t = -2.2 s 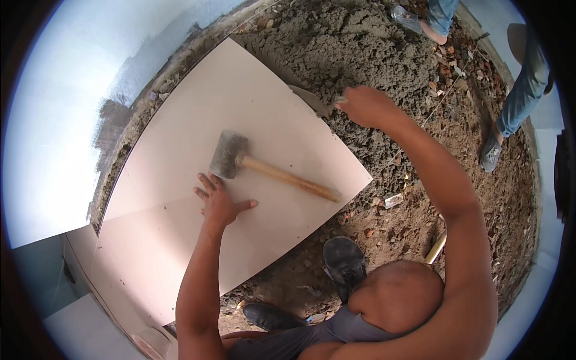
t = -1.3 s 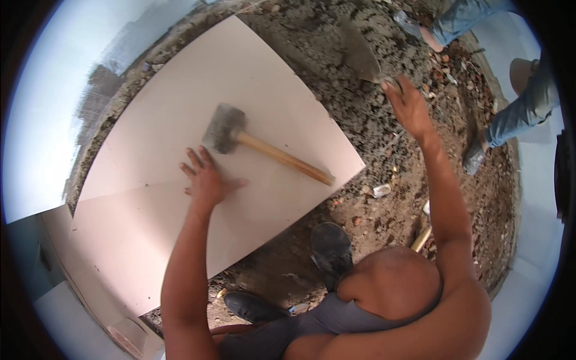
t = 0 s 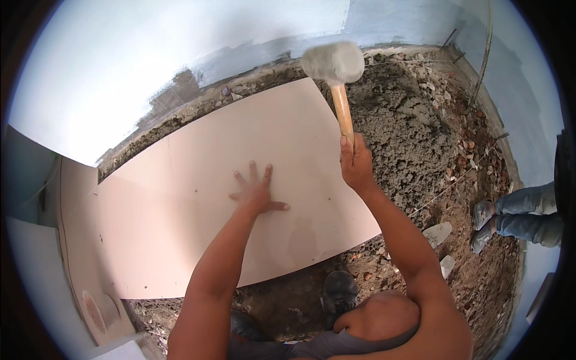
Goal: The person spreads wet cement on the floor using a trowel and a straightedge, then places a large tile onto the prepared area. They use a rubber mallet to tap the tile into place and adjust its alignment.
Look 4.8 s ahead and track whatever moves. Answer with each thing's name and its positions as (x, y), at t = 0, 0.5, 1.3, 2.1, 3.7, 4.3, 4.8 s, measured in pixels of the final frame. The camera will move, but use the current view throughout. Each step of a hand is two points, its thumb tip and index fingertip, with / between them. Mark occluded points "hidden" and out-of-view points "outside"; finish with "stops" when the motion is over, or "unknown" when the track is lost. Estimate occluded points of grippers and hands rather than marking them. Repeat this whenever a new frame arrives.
rubber mallet with wooden handle: (339, 94) (328, 137) (349, 214) (311, 223) (282, 119) (328, 132) (320, 99)
right hand: (341, 145)/(346, 153) (346, 170)/(352, 175) (376, 240)/(376, 244) (345, 244)/(353, 248) (294, 172)/(304, 187) (348, 152)/(352, 169) (340, 139)/(347, 158)

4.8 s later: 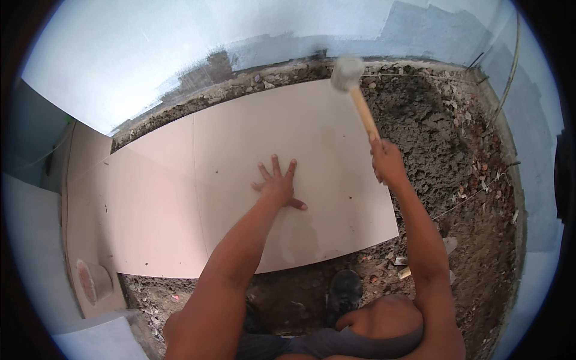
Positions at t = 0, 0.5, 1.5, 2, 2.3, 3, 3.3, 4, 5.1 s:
rubber mallet with wooden handle: (357, 98) (402, 104) (425, 233) (405, 210) (401, 189) (328, 191) (314, 179) (366, 141) (379, 201)
right hand: (372, 140)/(375, 159) (404, 164)/(398, 181) (395, 254)/(391, 256) (386, 245)/(383, 250) (379, 235)/(374, 247) (360, 231)/(366, 241) (346, 206)/(350, 218) (359, 195)/(358, 198) (388, 237)/(388, 241)

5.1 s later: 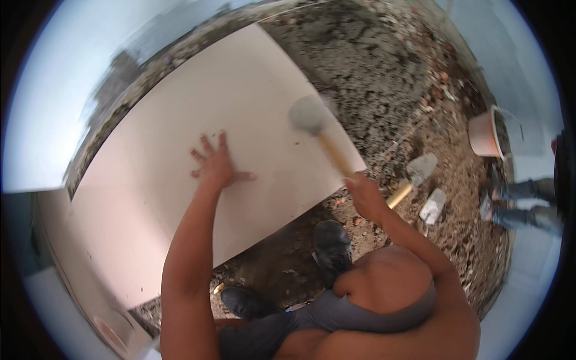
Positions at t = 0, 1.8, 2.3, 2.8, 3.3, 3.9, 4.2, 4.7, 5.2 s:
rubber mallet with wooden handle: (324, 139) (230, 90) (207, 55) (249, 70) (205, 99) (197, 134) (278, 68) (266, 71) (256, 116)
left hand: (251, 181)/(218, 134) (286, 156)/(254, 139) (254, 190)/(213, 184) (261, 184)/(220, 180) (262, 184)/(224, 181) (251, 190)/(212, 187) (248, 183)/(210, 168) (255, 176)/(215, 165) (256, 175)/(216, 165)
right hand: (348, 176)/(352, 178) (261, 114)/(272, 125) (267, 121)/(263, 122) (270, 116)/(275, 131) (231, 134)/(248, 134) (242, 152)/(258, 156) (317, 135)/(314, 150) (288, 118)/(295, 133) (286, 132)/(305, 143)

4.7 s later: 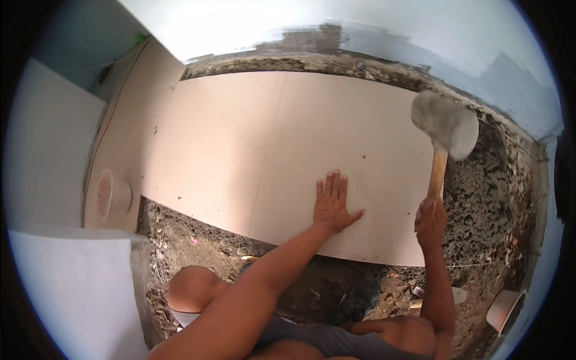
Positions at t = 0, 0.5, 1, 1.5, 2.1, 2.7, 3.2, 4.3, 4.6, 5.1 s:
rubber mallet with wooden handle: (440, 155) (399, 171) (397, 192) (390, 196) (420, 177) (444, 282) (429, 300) (454, 139) (369, 159) (387, 142)
left hand: (362, 210)/(343, 176) (365, 210)/(344, 177) (298, 176)/(268, 159) (294, 181)/(264, 167) (330, 201)/(311, 171) (373, 219)/(369, 185) unknown
right hand: (430, 198)/(421, 209) (408, 200)/(410, 218) (408, 230)/(402, 246) (402, 230)/(405, 234) (413, 222)/(401, 233) (453, 297)/(457, 292) (436, 314)/(437, 310) (442, 197)/(425, 204) (393, 195)/(394, 210) (396, 172)/(399, 191)

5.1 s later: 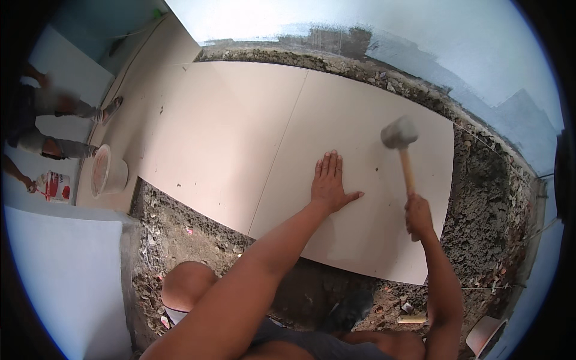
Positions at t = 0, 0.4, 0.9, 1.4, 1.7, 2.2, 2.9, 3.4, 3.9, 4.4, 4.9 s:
rubber mallet with wooden handle: (405, 157) (421, 170) (444, 194) (488, 278) (453, 248) (446, 239) (400, 198) (422, 154) (470, 201) (419, 193) (404, 177)
left hand: (361, 193)/(338, 156) (359, 193)/(336, 155) (389, 238)/(393, 190) (383, 233)/(381, 201) (383, 232)/(380, 202) (350, 219)/(355, 179) (278, 211)/(277, 158) (306, 186)/(292, 134) (314, 184)/(298, 134) (180, 140)/(165, 130) (115, 184)/(111, 180)
right hand: (410, 189)/(409, 208) (424, 208)/(418, 223) (444, 223)/(437, 233) (459, 304)/(447, 301) (435, 288)/(426, 293) (436, 280)/(425, 290) (408, 242)/(400, 253) (427, 199)/(419, 213) (431, 255)/(439, 251) (430, 229)/(438, 227) (426, 201)/(441, 196)

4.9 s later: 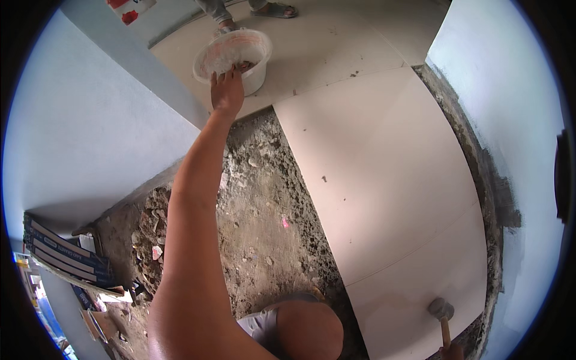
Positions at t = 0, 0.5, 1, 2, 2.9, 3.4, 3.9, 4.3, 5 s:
small dark nail spacer: hidden hidden hidden hidden (361, 262) (379, 261) stops
left hand: (235, 83)/(234, 74) (234, 98)/(234, 86) (254, 77)/(248, 80) (236, 53)/(234, 48) (365, 258)/(364, 257) (361, 258)/(364, 246) (354, 264)/(357, 257) (355, 263)/(356, 261) (352, 273)/(354, 272)
right hand: (441, 349)/(446, 351) (442, 348)/(446, 348) (435, 352)/(439, 356) (436, 348)/(441, 351) (430, 345)/(435, 347) stops

